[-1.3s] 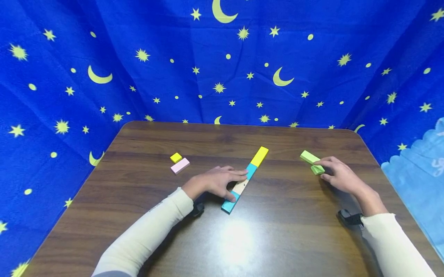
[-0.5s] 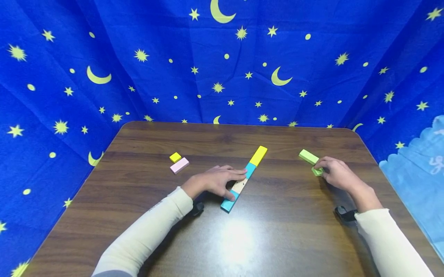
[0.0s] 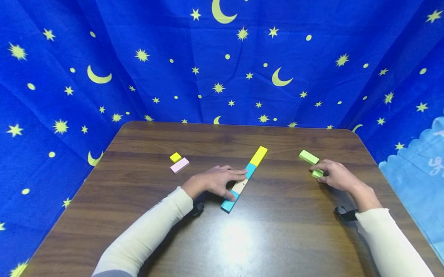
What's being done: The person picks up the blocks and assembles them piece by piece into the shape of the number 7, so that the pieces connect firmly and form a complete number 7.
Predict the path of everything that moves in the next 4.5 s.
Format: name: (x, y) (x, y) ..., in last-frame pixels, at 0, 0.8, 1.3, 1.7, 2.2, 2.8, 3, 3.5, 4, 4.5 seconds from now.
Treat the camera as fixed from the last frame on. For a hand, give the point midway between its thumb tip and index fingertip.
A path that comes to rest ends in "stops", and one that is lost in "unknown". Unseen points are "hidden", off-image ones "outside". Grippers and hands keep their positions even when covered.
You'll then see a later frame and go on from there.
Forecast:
small green cube block: (318, 174) (315, 169) (303, 154) (286, 145) (279, 143) (274, 141) (274, 141) (270, 141) (266, 143) (265, 143)
right hand: (312, 175) (312, 168) (301, 153) (285, 143) (278, 143) (273, 140) (273, 140) (269, 141) (266, 142) (265, 142)

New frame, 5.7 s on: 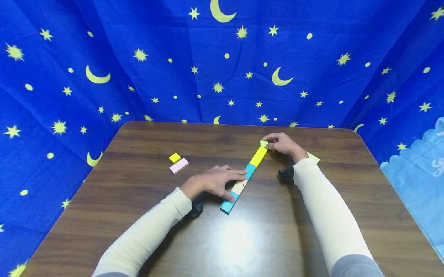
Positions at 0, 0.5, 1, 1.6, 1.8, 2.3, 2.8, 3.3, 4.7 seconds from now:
long green block: (314, 158) (314, 158) (314, 158) (307, 156) (306, 156) (306, 156) (301, 148) (282, 134) (248, 142)
right hand: (263, 143) (285, 137) (307, 152) (302, 156) (301, 156) (301, 155) (297, 147) (279, 133) (246, 141)

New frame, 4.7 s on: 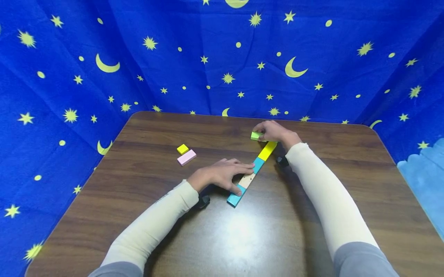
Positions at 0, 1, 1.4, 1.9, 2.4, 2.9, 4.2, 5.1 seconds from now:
right hand: (255, 135) (260, 132) (269, 134) (267, 138) stops

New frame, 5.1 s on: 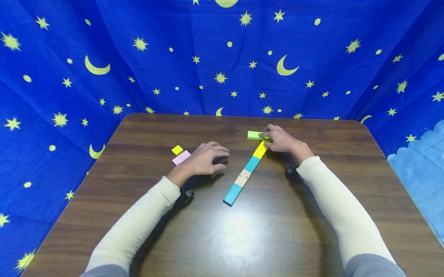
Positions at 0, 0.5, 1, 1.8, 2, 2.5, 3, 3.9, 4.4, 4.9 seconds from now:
long pink block: (181, 158) (181, 158) (186, 158) (197, 158) (204, 156) (214, 148) (225, 142) (237, 136) (240, 134) (242, 135)
left hand: (226, 162) (181, 155) (181, 161) (194, 159) (202, 156) (211, 148) (222, 142) (232, 136) (236, 134) (238, 135)

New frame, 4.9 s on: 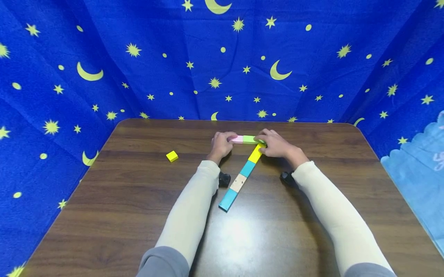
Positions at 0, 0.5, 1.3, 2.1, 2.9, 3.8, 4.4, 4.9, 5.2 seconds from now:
small yellow cube block: (172, 156) (172, 156) (172, 156) (172, 156) (172, 156) (173, 155) (182, 146) (193, 141) (196, 140)
left hand: (233, 139) (233, 138) (230, 134) (179, 150) (171, 155) (171, 154) (180, 145) (191, 140) (195, 139)

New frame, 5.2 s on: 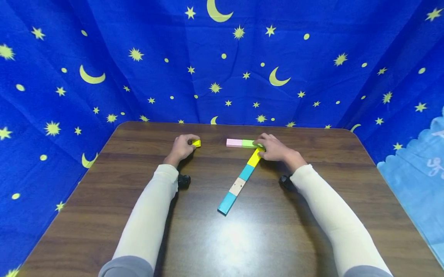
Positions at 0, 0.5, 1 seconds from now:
small yellow cube block: (196, 143) (210, 143) (220, 143)
left hand: (195, 143) (209, 142) (218, 143)

